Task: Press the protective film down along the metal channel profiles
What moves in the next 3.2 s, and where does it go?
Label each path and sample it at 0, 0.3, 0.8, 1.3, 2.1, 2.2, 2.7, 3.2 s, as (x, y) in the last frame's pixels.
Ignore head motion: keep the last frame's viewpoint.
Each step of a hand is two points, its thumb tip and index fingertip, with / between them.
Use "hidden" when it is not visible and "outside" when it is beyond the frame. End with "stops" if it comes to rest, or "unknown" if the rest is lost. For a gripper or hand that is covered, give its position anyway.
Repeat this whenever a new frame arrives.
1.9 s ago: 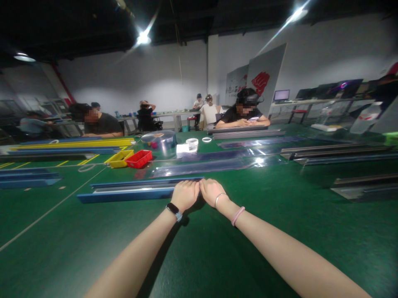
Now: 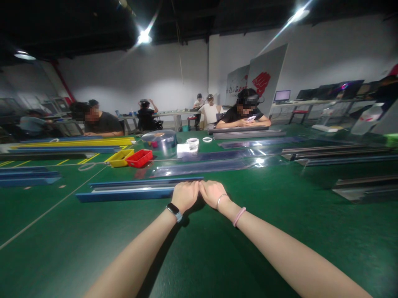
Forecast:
blue metal channel profile: (143, 190) (143, 190) (143, 191) (143, 191) (144, 190) (149, 190) (153, 189) (154, 190)
right hand: (200, 185)/(203, 189) (200, 185)/(203, 189) (200, 185)/(203, 190) (200, 186)/(201, 187) (203, 184)/(202, 183) (207, 182)/(206, 180) (203, 181)/(206, 185) (200, 182)/(205, 187)

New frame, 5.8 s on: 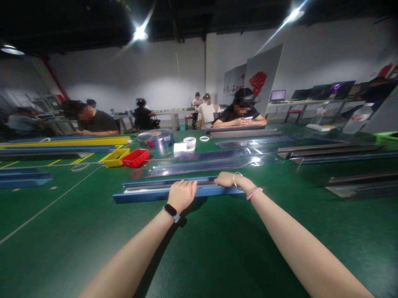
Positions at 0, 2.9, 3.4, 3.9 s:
blue metal channel profile: (180, 189) (222, 185) (236, 184) (239, 182)

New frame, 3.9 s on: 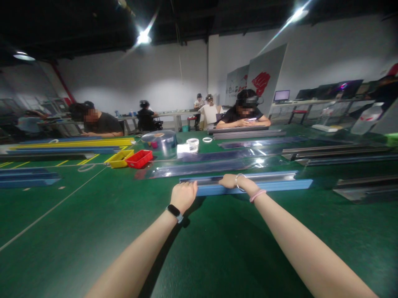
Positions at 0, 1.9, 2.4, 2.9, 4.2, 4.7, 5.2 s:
blue metal channel profile: (243, 184) (270, 182) (273, 182) hidden (302, 179) (321, 178) (341, 176)
right hand: (224, 185)/(225, 189) (234, 184)/(234, 188) (221, 186)/(223, 188) unknown

